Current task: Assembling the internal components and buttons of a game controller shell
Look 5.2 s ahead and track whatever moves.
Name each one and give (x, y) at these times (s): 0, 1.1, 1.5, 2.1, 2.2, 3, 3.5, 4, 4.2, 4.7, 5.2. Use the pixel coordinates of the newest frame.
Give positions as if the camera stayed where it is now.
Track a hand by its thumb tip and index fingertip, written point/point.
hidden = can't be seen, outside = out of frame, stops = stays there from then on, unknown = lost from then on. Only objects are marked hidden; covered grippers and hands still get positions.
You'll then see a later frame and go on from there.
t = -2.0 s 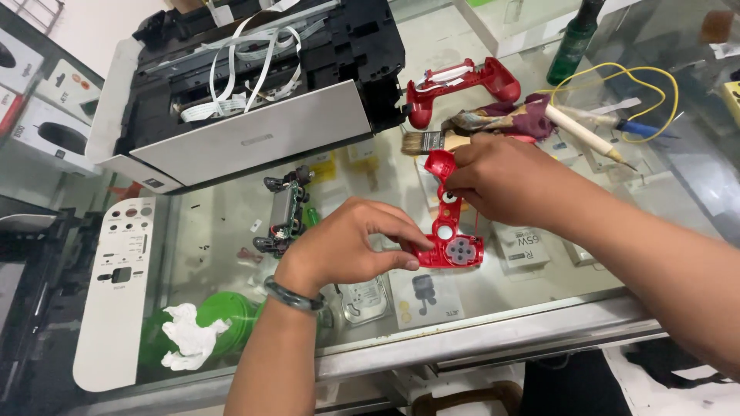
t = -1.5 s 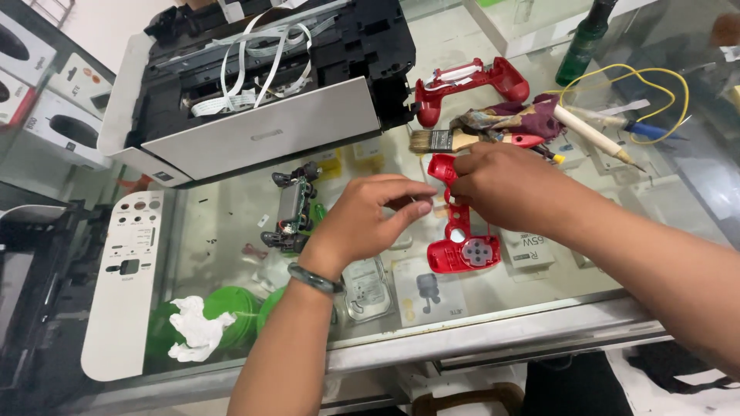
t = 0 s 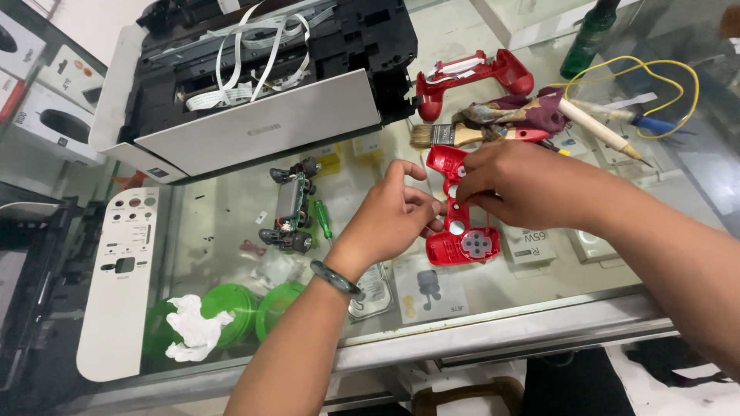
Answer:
red controller front shell with grey button pads: (458, 210) (459, 211) (462, 215) (458, 205) (456, 200) (449, 200) (448, 199) (448, 192) stops
left hand: (435, 205)/(424, 180) (441, 213)/(424, 188) (444, 204)/(424, 194) (444, 209)/(418, 191) (444, 203)/(417, 185) (441, 200)/(422, 172) (434, 199)/(400, 165) (428, 189)/(392, 156) (432, 192)/(393, 153) (428, 194)/(388, 152) (434, 195)/(388, 141)
right hand: (471, 203)/(462, 209) (475, 208)/(464, 215) (517, 181)/(498, 184) (481, 190)/(497, 205) (479, 187)/(497, 203) (474, 185)/(493, 201) (473, 185)/(494, 202) (472, 179)/(496, 197) (471, 179)/(497, 197) (466, 184)/(482, 202) (467, 187)/(485, 202)

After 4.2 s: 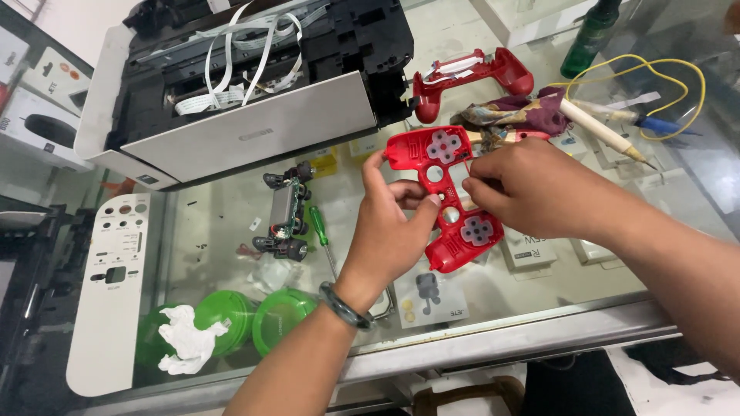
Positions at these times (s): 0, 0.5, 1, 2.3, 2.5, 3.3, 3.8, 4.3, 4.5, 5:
red controller front shell with grey button pads: (444, 196) (443, 198) (442, 195) (427, 213) (424, 212) (414, 205) (413, 201) (410, 200) (403, 196) (402, 193)
black controller touchpad: hidden hidden hidden hidden (493, 175) (440, 166) (452, 148) (449, 154) (453, 159) (442, 171)
left hand: (428, 197)/(388, 156) (425, 199)/(383, 155) (431, 200)/(383, 144) (407, 168)/(439, 176) (403, 165)/(434, 164) (392, 158)/(419, 162) (393, 154)/(428, 158) (383, 155)/(411, 168) (373, 150)/(421, 145) (387, 151)/(414, 161)
right hand: (469, 183)/(496, 201) (463, 188)/(480, 206) (464, 191)/(484, 206) (446, 197)/(479, 219) (482, 141)/(470, 153) (459, 160)/(460, 146) (472, 146)/(476, 129) (467, 166)/(464, 141) (468, 168)/(455, 144) (455, 189)/(446, 164)

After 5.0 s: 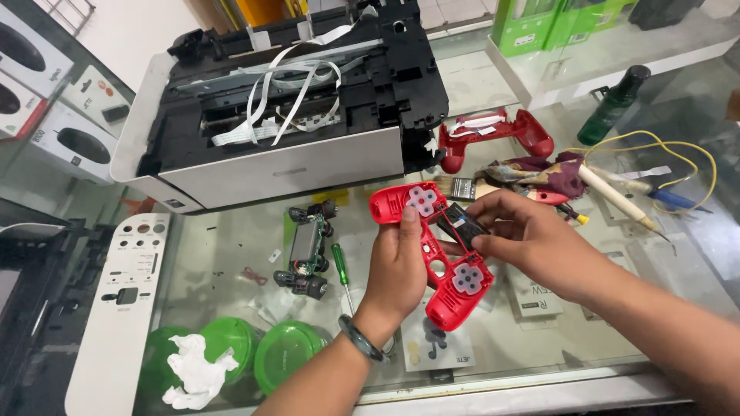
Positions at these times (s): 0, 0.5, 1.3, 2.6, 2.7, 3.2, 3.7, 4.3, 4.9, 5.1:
black controller touchpad: (464, 225) (467, 231) (474, 219) (465, 241) (466, 241) (465, 241) (465, 241) (461, 244) (459, 245) (471, 239)
left hand: (423, 210)/(444, 218) (420, 220)/(440, 229) (406, 209)/(432, 205) (424, 226)/(440, 242) (423, 225)/(439, 244) (431, 219)/(443, 242) (418, 219)/(432, 232) (418, 220)/(430, 232) (420, 219)/(432, 228) (421, 217)/(435, 229)
right hand: (477, 244)/(468, 219) (485, 234)/(475, 229) (475, 246)/(477, 209) (479, 245)/(459, 230) (477, 247)/(459, 228) (480, 253)/(467, 224) (477, 252)/(466, 215) (476, 255)/(464, 215) (472, 259)/(463, 230) (479, 246)/(475, 230)

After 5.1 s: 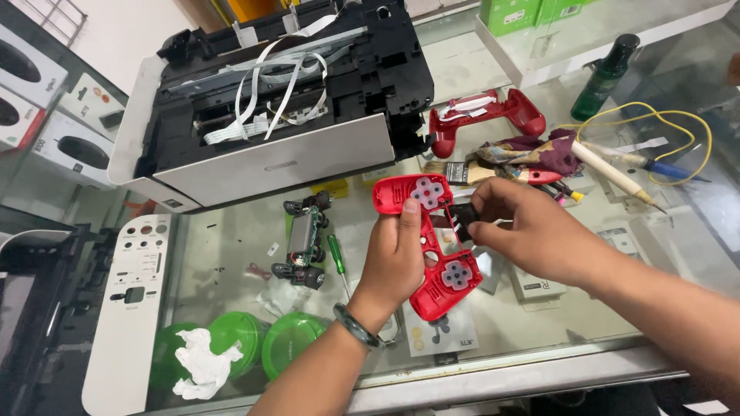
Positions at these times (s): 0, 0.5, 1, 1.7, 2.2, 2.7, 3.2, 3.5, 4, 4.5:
black controller touchpad: (465, 221) (467, 217) (470, 230) (470, 230) (457, 231) (448, 227) (448, 228) (450, 230) stops
left hand: (411, 201)/(428, 213) (407, 201)/(424, 209) (417, 203)/(432, 215) (415, 208)/(428, 212) (415, 205)/(433, 217) (410, 204)/(428, 215) (412, 206)/(431, 220) (414, 203)/(432, 226) (417, 206)/(433, 233) (417, 205)/(435, 225)
right hand: (472, 228)/(469, 212) (475, 218)/(464, 204) (467, 220)/(466, 205) (465, 226)/(476, 208) (466, 217)/(465, 203) (466, 237)/(453, 207) (471, 239)/(451, 208) (468, 246)/(458, 216) (471, 243)/(450, 221) (472, 241)/(446, 225)

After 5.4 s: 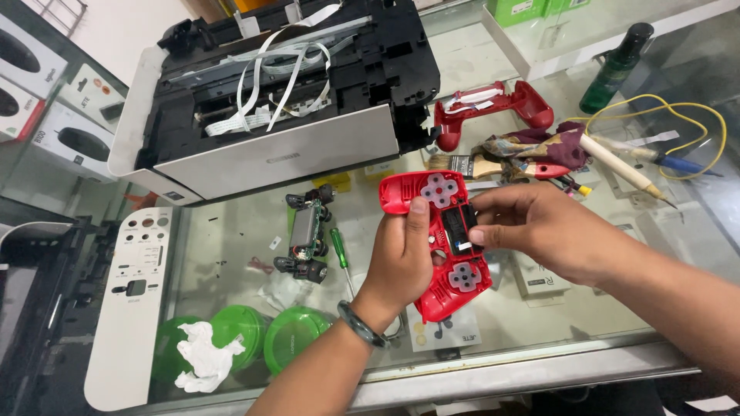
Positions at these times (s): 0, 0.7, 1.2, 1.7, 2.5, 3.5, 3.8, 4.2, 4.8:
left hand: (421, 198)/(441, 224) (415, 195)/(434, 223) (421, 203)/(437, 219) (421, 203)/(436, 209) (418, 201)/(443, 221) (421, 205)/(441, 225) (421, 202)/(444, 226) (422, 203)/(442, 224) (421, 209)/(434, 237)
right hand: (473, 237)/(463, 209) (467, 230)/(479, 229) (479, 228)/(466, 219) (470, 228)/(463, 222) (482, 231)/(471, 223) (485, 244)/(480, 242) (483, 241)/(475, 237) (483, 239)/(469, 231) (477, 238)/(476, 238)

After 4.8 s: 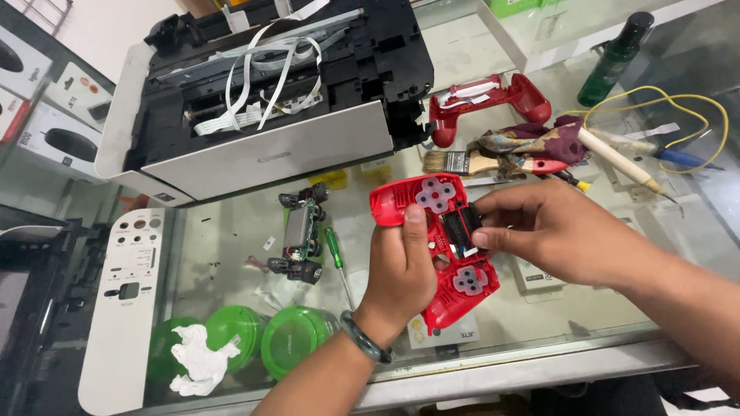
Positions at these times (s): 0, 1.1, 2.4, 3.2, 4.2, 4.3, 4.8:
red controller front shell with grey button pads: (437, 245) (437, 250) (432, 251) (426, 256) (418, 262) (418, 262) (416, 254)
black controller touchpad: (461, 232) (458, 238) (450, 240) (447, 248) (441, 254) (441, 255) (436, 239)
left hand: (415, 208)/(428, 237) (416, 208)/(433, 238) (430, 205)/(431, 217) (440, 204)/(423, 200) (412, 202)/(437, 194) (413, 203)/(436, 193) (398, 195)/(418, 201)
right hand: (472, 237)/(471, 236) (474, 245)/(472, 241) (464, 246)/(447, 241) (464, 256)/(447, 250) (453, 265)/(438, 248) (455, 265)/(442, 252) (441, 244)/(417, 231)

